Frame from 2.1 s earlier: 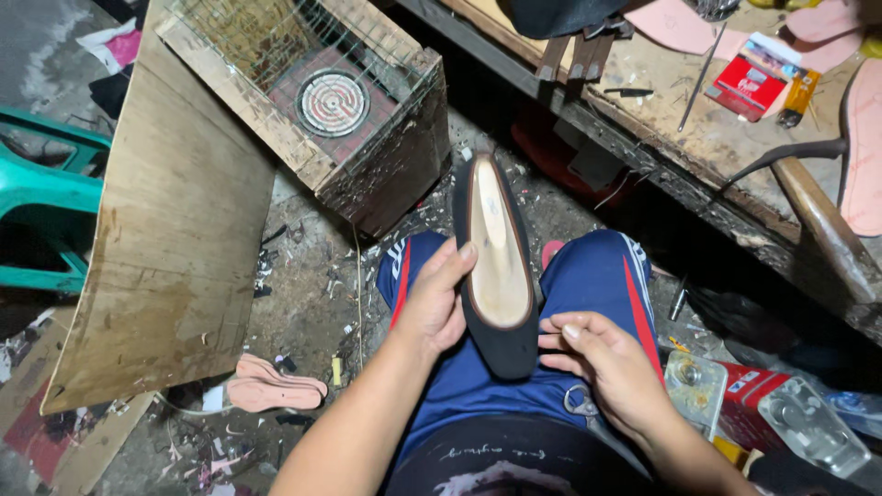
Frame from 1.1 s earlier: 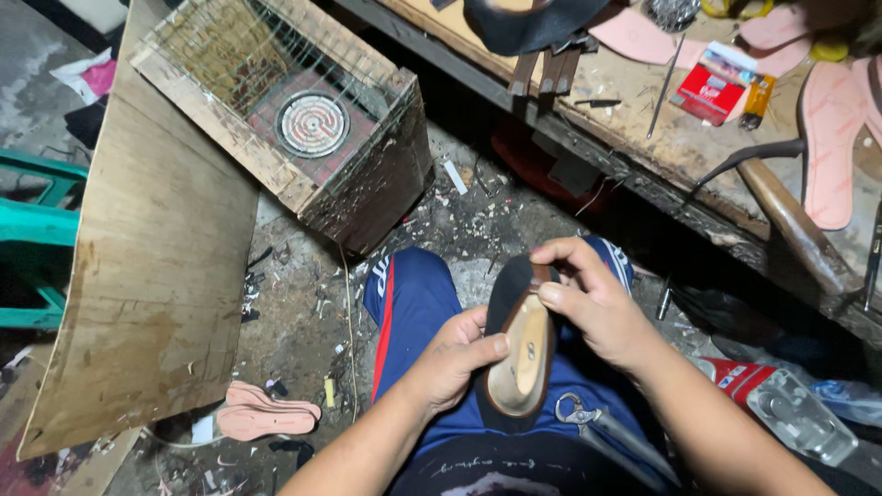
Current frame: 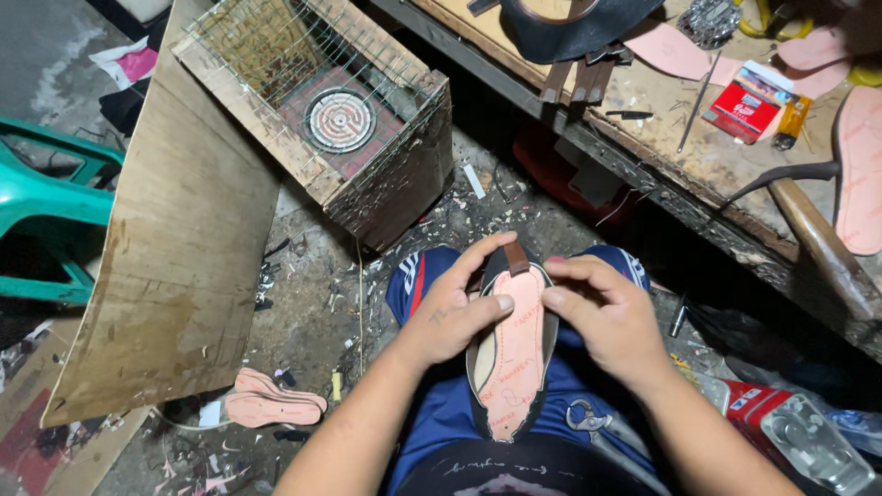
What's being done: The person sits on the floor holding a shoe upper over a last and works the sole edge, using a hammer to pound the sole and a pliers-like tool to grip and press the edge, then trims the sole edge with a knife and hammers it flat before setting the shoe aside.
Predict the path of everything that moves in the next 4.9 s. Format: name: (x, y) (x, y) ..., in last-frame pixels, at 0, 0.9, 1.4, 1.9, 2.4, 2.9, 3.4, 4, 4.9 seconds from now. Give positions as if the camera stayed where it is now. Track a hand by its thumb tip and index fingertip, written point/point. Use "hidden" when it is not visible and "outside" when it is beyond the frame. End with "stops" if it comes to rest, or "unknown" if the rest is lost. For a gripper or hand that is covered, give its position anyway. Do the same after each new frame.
black shoe on a last: (511, 342) (538, 350) (411, 276) (412, 286) (419, 295) (426, 277) (460, 292) (465, 294) (446, 274)
thin metal rod tool: (699, 102) (699, 102) (705, 91) (717, 82) (717, 74) (467, 337) (494, 354) (508, 320) (532, 321)
left hand: (505, 305)/(511, 237) (540, 305)/(550, 252) (408, 274)/(374, 207) (400, 281)/(368, 225) (387, 260)/(401, 239) (393, 209)/(420, 207) (448, 245)/(472, 251) (450, 252)/(466, 256) (462, 280)/(431, 206)
right hand: (555, 294)/(550, 271) (563, 274)/(562, 268) (665, 127)/(700, 111) (681, 124)/(710, 118) (701, 100)/(719, 99) (499, 352)/(482, 351) (524, 386)/(515, 398) (546, 359)/(529, 369) (555, 378)/(533, 335)

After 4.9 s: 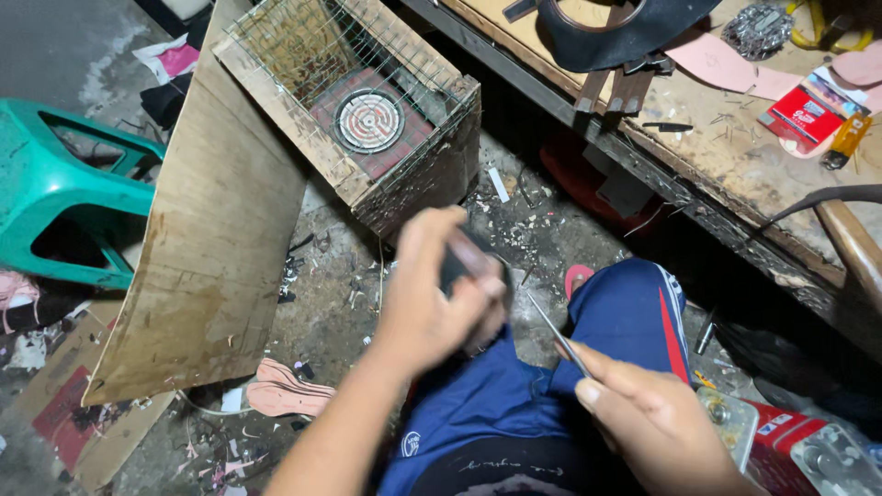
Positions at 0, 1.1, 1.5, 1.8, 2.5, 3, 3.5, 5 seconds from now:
black shoe on a last: (475, 287) (458, 293) (492, 358) (485, 324) (464, 255) (528, 315) (568, 338) (549, 305)
thin metal rod tool: (562, 340) (586, 342) (754, 142) (735, 134) (756, 148) stops
metal lasting pincers: (644, 451) (644, 451) (644, 451) (644, 451) (643, 441) (604, 397) (650, 409) (667, 378)
left hand: (491, 292)/(464, 217) (478, 302)/(441, 216) (518, 408)/(481, 302) (512, 364)/(474, 274) (490, 268)/(433, 195) (542, 342)/(504, 251) (577, 358)/(554, 278) (629, 312)/(648, 279)
right hand: (580, 395)/(559, 349) (627, 390)/(610, 334) (743, 158)/(759, 140) (724, 147)/(740, 137) (639, 463)/(641, 425) (583, 437)/(554, 344) (625, 427)/(611, 399) (640, 346)/(610, 340)

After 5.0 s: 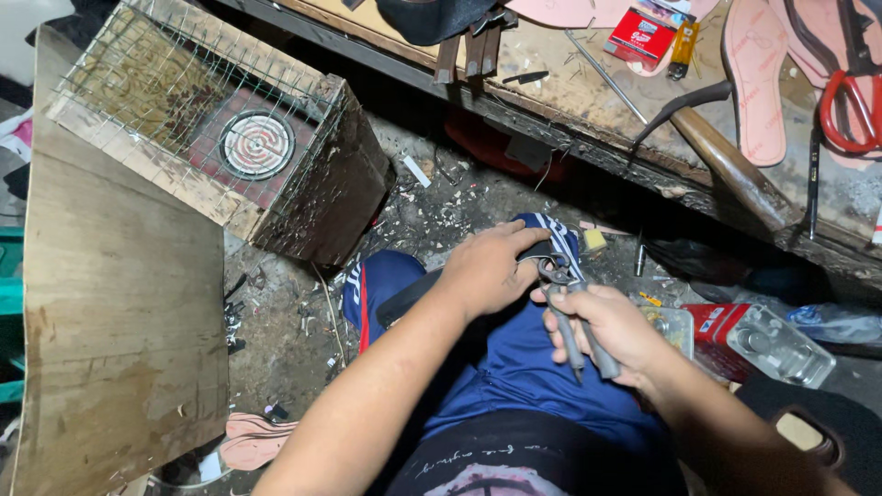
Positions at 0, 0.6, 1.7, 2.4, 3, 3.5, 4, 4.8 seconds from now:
black shoe on a last: (462, 282) (486, 280) (512, 329) (460, 330) (439, 312) (438, 293) (454, 289) (445, 284)
metal lasting pincers: (576, 320) (581, 330) (587, 401) (587, 401) (587, 401) (587, 401) (587, 401) (473, 341)
left hand: (534, 267)/(544, 230) (538, 274)/(539, 227) (497, 262)/(505, 233) (445, 315)/(449, 279) (406, 269)/(417, 252) (360, 312)/(370, 289) (407, 347)/(387, 309) (409, 332)/(408, 303)
right hand: (553, 295)/(529, 297) (564, 304)/(540, 316) (563, 301)/(543, 285) (498, 280)/(482, 244) (478, 268)/(476, 229) (528, 292)/(521, 274) (522, 252)/(531, 231) (462, 352)/(464, 323)

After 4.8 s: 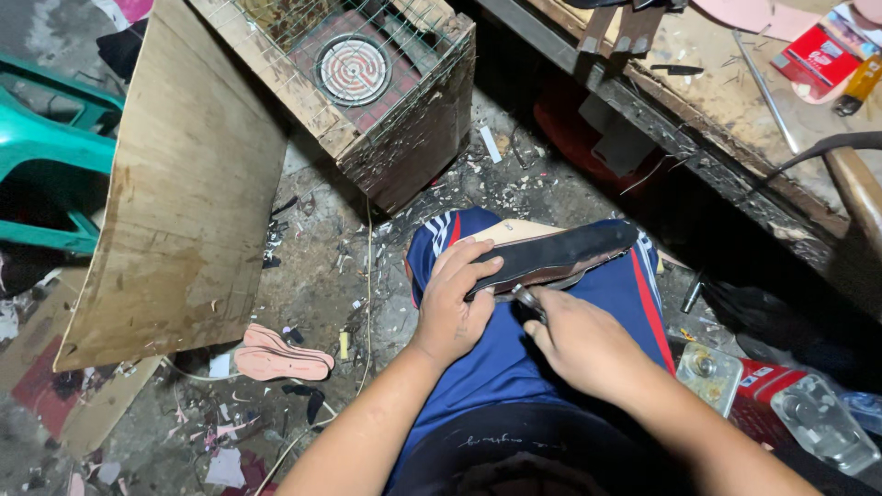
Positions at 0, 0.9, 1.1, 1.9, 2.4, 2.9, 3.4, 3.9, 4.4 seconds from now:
black shoe on a last: (537, 256) (542, 256) (546, 251) (561, 253) (570, 256) stops
metal lasting pincers: (551, 320) (543, 317) (549, 314) (584, 305) (595, 324) (603, 300) (608, 307) (614, 306) (641, 390)
left hand: (485, 292)/(495, 264) (498, 291)/(499, 239) (518, 274)/(517, 231) (545, 268)/(538, 226) (555, 277)/(560, 233) (565, 258)/(562, 228) (583, 268)/(574, 230) (596, 264)/(572, 234) (587, 274)/(565, 240)
right hand: (531, 328)/(537, 301) (527, 317)/(541, 315) (548, 315)/(557, 307) (575, 312)/(586, 302) (587, 309)/(562, 295) (588, 298)/(593, 277) (589, 308)/(599, 311) (594, 312)/(609, 307) (730, 302)/(771, 267)

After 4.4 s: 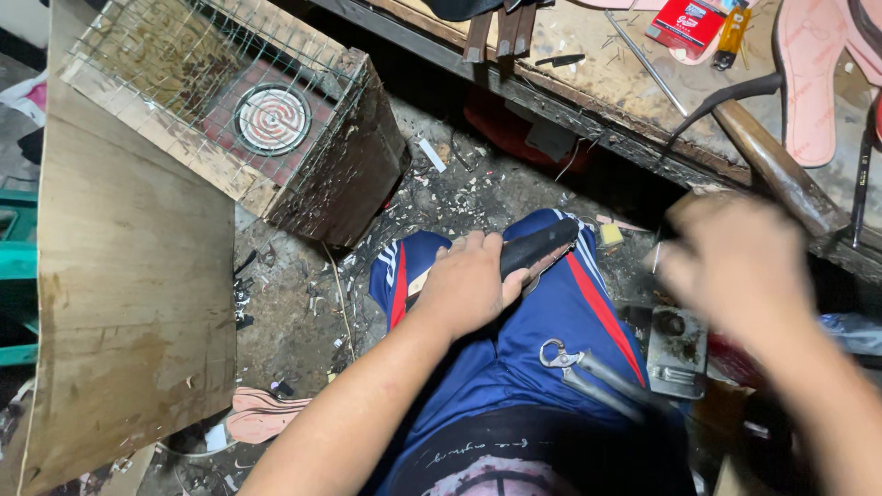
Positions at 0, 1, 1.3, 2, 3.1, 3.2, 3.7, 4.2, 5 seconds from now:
black shoe on a last: (504, 259) (497, 268) (491, 270) (485, 268) (479, 260) (465, 277) (469, 281) (468, 287) (470, 279)
metal lasting pincers: (595, 378) (595, 378) (595, 378) (595, 378) (595, 378) (595, 378) (594, 344) (564, 327) (545, 305)
wooden-handled cobbler hammer: (766, 154) (580, 270) (561, 302) (524, 292) (761, 144) stops
left hand: (522, 277)/(496, 247) (492, 284)/(490, 245) (493, 289)/(490, 244) (442, 296)/(452, 254) (441, 266)/(417, 230) (425, 292)/(397, 260) (498, 299)/(491, 248) (491, 308)/(497, 267) (492, 289)/(490, 248)
right hand: (662, 271)/(692, 229) (565, 292)/(595, 275) (539, 314)/(563, 287) (518, 317)/(536, 292) (663, 263)/(687, 237) (601, 353)/(610, 310) (573, 357)/(578, 329) (555, 341)/(570, 316) (550, 315)/(557, 303)

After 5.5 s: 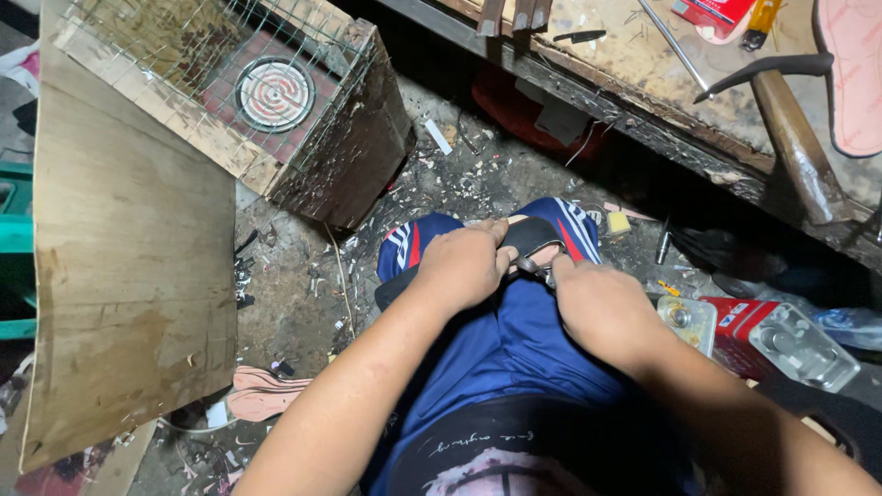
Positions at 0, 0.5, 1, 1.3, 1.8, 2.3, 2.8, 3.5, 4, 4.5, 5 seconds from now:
metal lasting pincers: (554, 287) (554, 294) (554, 317) (545, 322) (497, 335) (483, 333) (495, 322) (508, 312) (507, 308) (511, 292) (509, 290)
left hand: (512, 255)/(503, 226) (514, 255)/(491, 242) (512, 260)/(485, 243) (437, 310)/(430, 252) (451, 331)/(444, 278) (445, 319)/(444, 272) (447, 309)/(452, 265) (457, 297)/(465, 255) (457, 294)/(467, 256) (469, 289)/(477, 241) (473, 273)/(472, 230)
right hand: (569, 288)/(571, 276) (565, 295)/(565, 284) (551, 327)/(550, 287) (522, 334)/(515, 319) (491, 349)/(490, 319) (492, 346)/(494, 329) (500, 331)/(503, 314) (517, 316)/(515, 298) (519, 309)/(516, 298) (529, 292)/(523, 272) (528, 290)/(523, 269)

